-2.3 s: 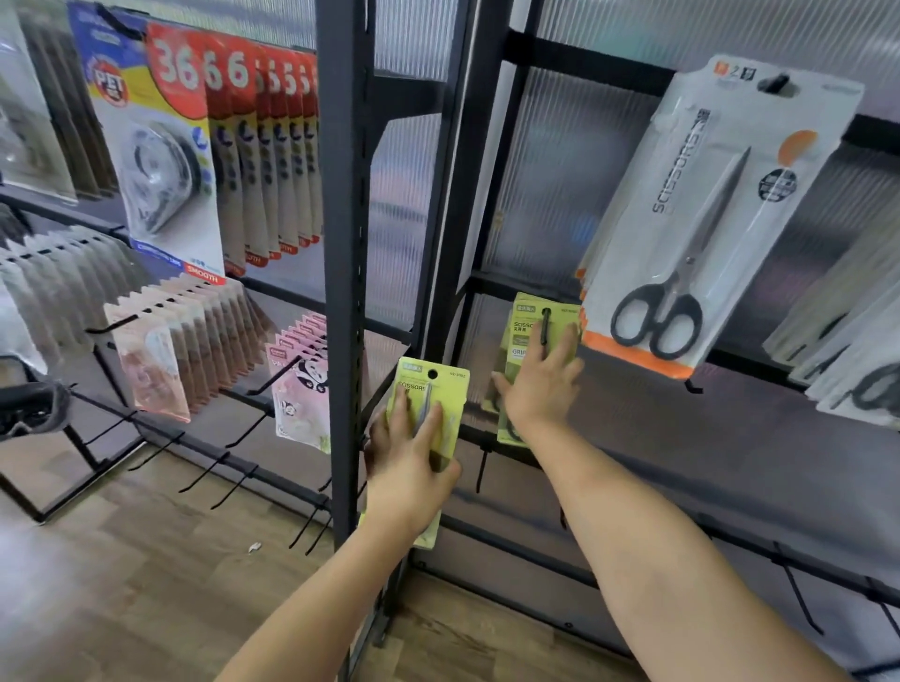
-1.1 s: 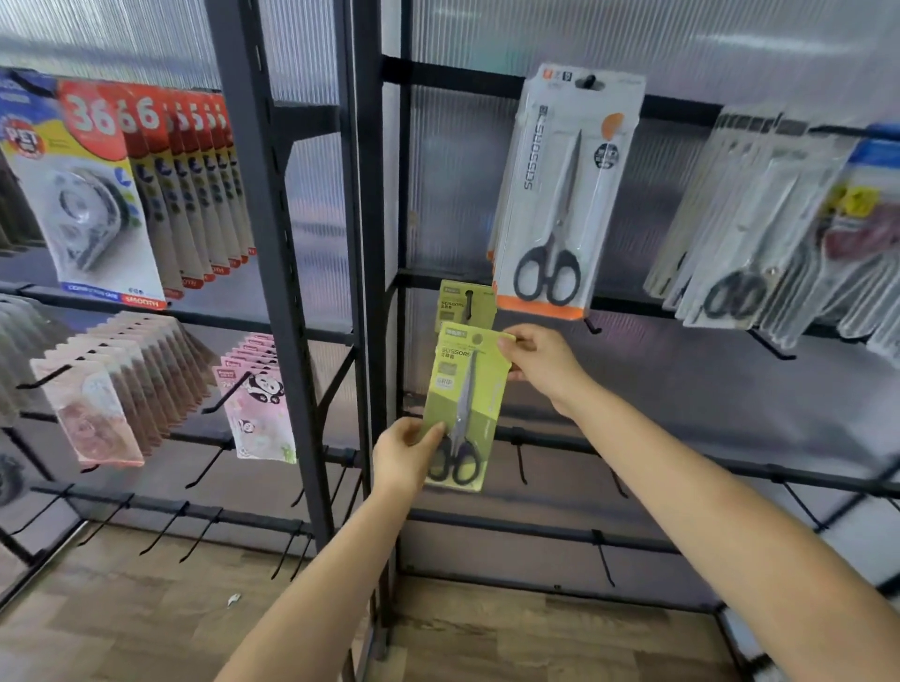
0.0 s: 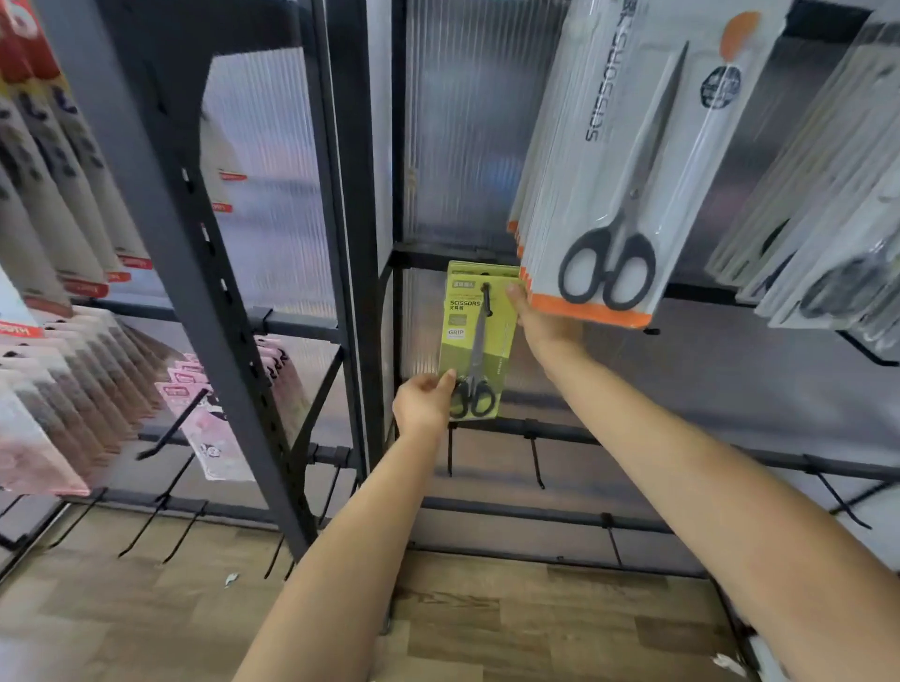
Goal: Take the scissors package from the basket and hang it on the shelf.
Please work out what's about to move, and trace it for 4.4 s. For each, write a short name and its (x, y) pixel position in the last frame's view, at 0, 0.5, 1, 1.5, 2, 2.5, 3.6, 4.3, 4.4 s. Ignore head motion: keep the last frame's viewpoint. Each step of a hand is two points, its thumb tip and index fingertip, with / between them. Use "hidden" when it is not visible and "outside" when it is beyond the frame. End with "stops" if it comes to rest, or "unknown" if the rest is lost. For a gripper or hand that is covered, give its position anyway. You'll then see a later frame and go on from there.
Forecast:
yellow-green scissors package: (475, 347) (473, 329) (464, 330) (464, 330) hidden hidden hidden hidden hidden
left hand: (449, 369)/(441, 376) (450, 355)/(427, 352) (552, 403)/(535, 369) outside outside outside outside outside outside
right hand: (504, 283)/(521, 308) (524, 291)/(519, 307) (594, 398)/(608, 355) outside outside outside outside outside outside

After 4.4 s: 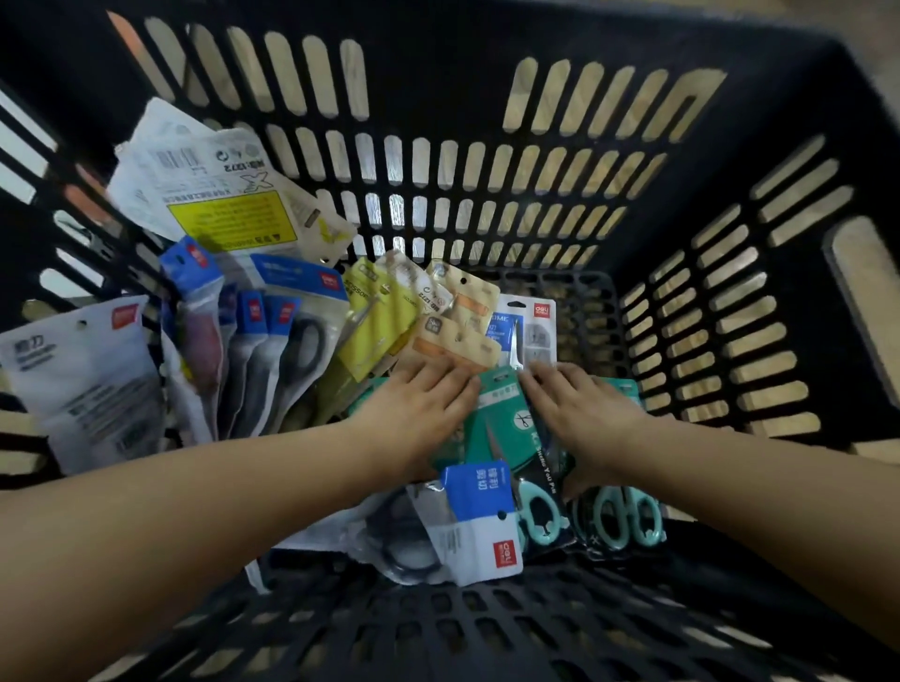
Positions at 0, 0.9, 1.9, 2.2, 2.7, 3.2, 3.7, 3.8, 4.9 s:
teal scissors package: (616, 471) (602, 448) (495, 375) (493, 375) (498, 367) (565, 201) hidden hidden hidden
teal scissors package: (506, 443) (501, 404) (396, 371) (396, 364) (404, 344) (406, 282) hidden hidden hidden
left hand: (454, 455)/(483, 365) (500, 334)/(510, 321) (450, 411)/(414, 328) (450, 395)/(412, 321) (452, 380)/(419, 303) (456, 360)/(417, 310) unknown
right hand: (551, 495)/(516, 360) (545, 387)/(542, 370) (448, 380)/(492, 314) (444, 375)/(486, 312) (449, 353)/(489, 293) (480, 283)/(507, 189) unknown

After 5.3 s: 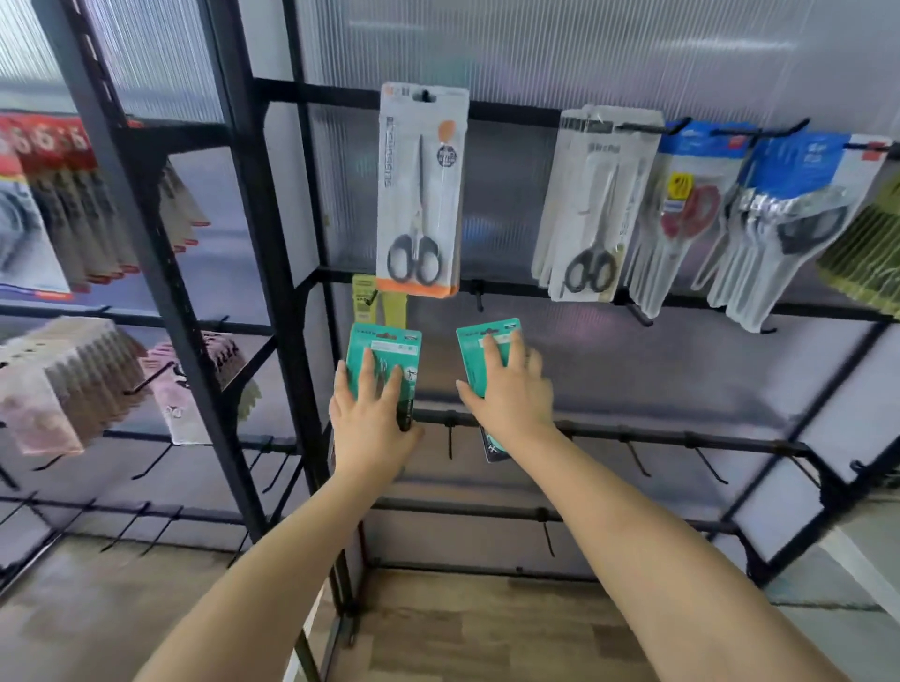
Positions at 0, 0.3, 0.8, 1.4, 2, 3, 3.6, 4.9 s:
teal scissors package: (495, 382) (490, 348) (484, 333) (485, 312) (483, 294) (483, 294) hidden hidden
teal scissors package: (381, 377) (383, 358) (394, 355) (407, 355) (471, 376) (476, 353) (473, 319) (478, 336)
left hand: (418, 416)/(392, 357) (414, 394)/(389, 342) (422, 393)/(401, 344) (430, 393)/(411, 347) (480, 455)/(472, 394) (447, 376)/(446, 384) (447, 350)/(447, 355) (740, 588)/(734, 532)
right hand: (461, 378)/(491, 331) (455, 350)/(484, 311) (454, 350)/(486, 319) (454, 344)/(481, 302) (493, 351)/(491, 347) (500, 307)/(496, 305) (495, 293)/(493, 292) (748, 606)/(801, 567)

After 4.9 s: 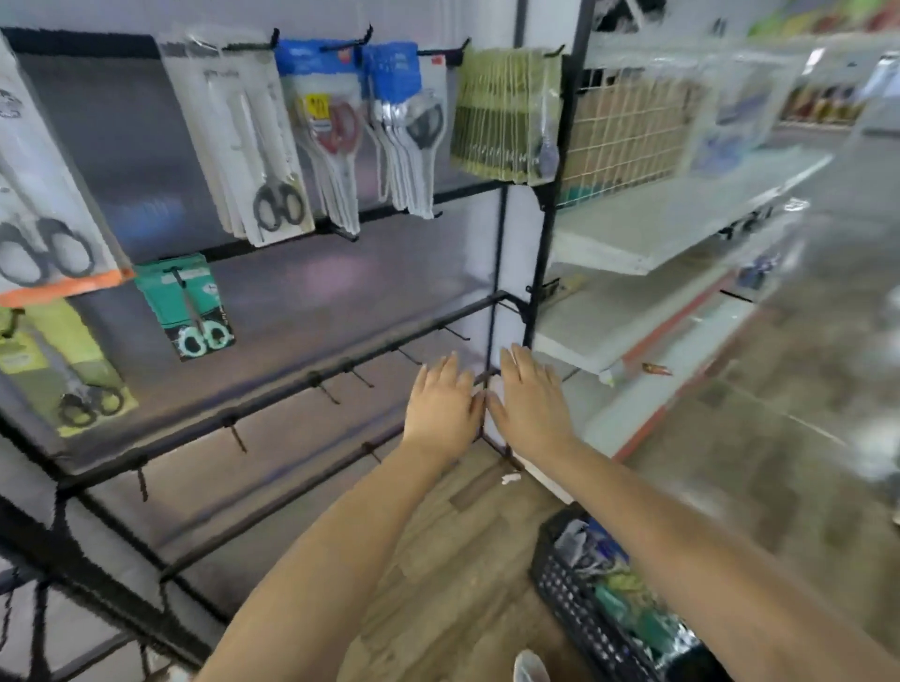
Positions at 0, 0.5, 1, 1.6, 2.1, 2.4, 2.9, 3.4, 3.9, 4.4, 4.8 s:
red scissors in blue-topped pouch: hidden hidden hidden (595, 543) (595, 543) (595, 543) (595, 543) (598, 555) stops
black scissors in blue-topped pouch: hidden hidden hidden (607, 567) (607, 567) (607, 567) (607, 567) (611, 573) (627, 589) stops
left hand: (479, 387)/(466, 357) (735, 459)/(726, 428) (684, 555)/(671, 539) (600, 543)/(602, 527) (598, 565)/(598, 540) (599, 556)/(594, 539) (609, 557)/(601, 538) (605, 556)/(606, 551) (610, 560)/(607, 528) (613, 565)/(609, 533) (605, 563)/(603, 555)
right hand: (490, 396)/(505, 355) (779, 478)/(808, 445) (781, 591)/(805, 574) (657, 613)/(678, 604) (616, 579)/(627, 559) (622, 562)/(632, 546) (621, 562)/(633, 553) (629, 565)/(625, 563) (644, 581)/(646, 581) (625, 585)/(644, 584) (632, 584)/(634, 585)

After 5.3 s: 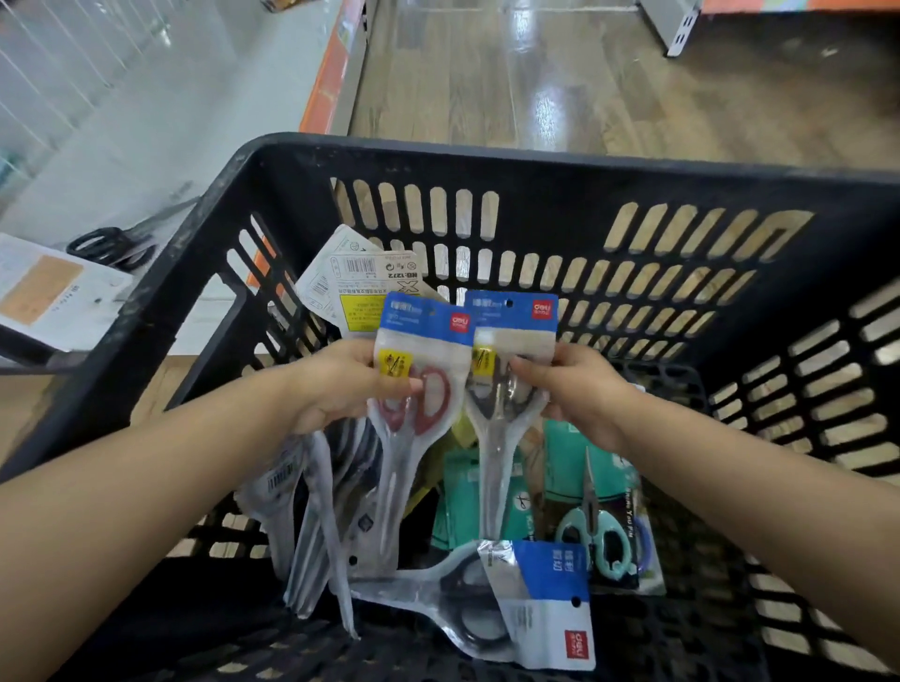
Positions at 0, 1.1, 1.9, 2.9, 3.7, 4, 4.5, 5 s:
red scissors in blue-topped pouch: (415, 401) (435, 402) hidden hidden hidden hidden hidden hidden
black scissors in blue-topped pouch: (503, 391) (547, 405) hidden hidden hidden hidden hidden hidden
left hand: (419, 392)/(426, 378) (438, 380)/(439, 376) unknown
right hand: (508, 360)/(504, 357) (550, 365)/(537, 366) unknown

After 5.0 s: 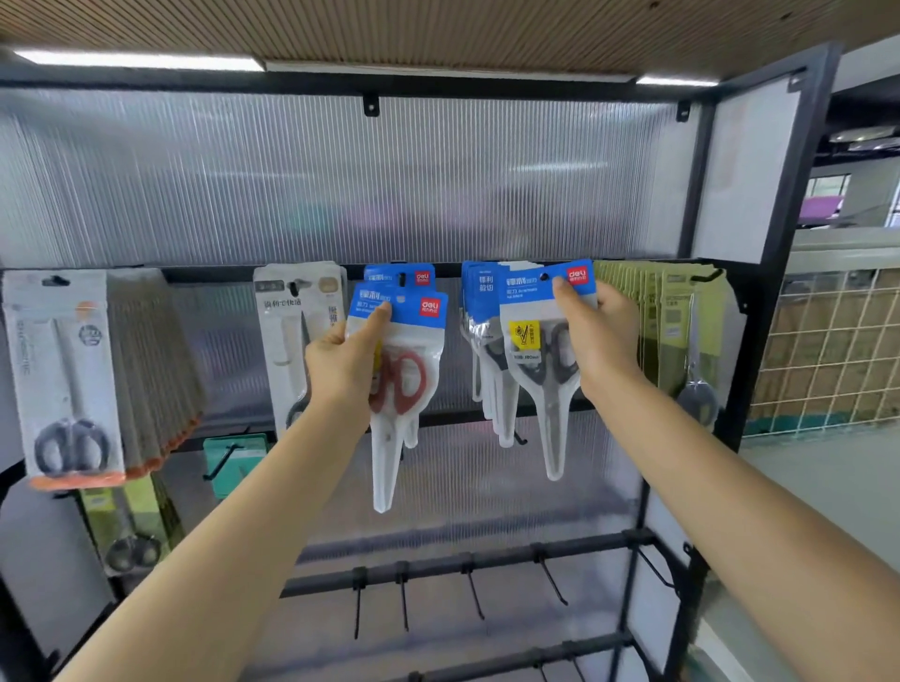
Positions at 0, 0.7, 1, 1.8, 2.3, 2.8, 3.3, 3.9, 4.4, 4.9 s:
red scissors in blue-topped pouch: (395, 382) (400, 384) (391, 386) (396, 398) (423, 365) (416, 370) (408, 348) (408, 342) stops
black scissors in blue-topped pouch: (547, 352) (527, 354) (516, 339) (498, 358) stops
left hand: (386, 303)/(387, 320) (395, 305)/(396, 331) (384, 309)/(386, 333) (389, 319)/(392, 343) (401, 377)/(394, 384) (392, 367)/(385, 376) (388, 343)/(386, 352) (390, 337)/(390, 347) (393, 354)/(376, 334) (573, 617)/(567, 555)
right hand: (558, 280)/(557, 295) (535, 287)/(529, 301) (526, 286)/(525, 301) (415, 316)/(423, 314) (424, 260)/(426, 266) (419, 270)/(421, 274) (417, 271)/(420, 273) (436, 285)/(421, 269) (461, 322)/(471, 301) (615, 654)/(654, 611)

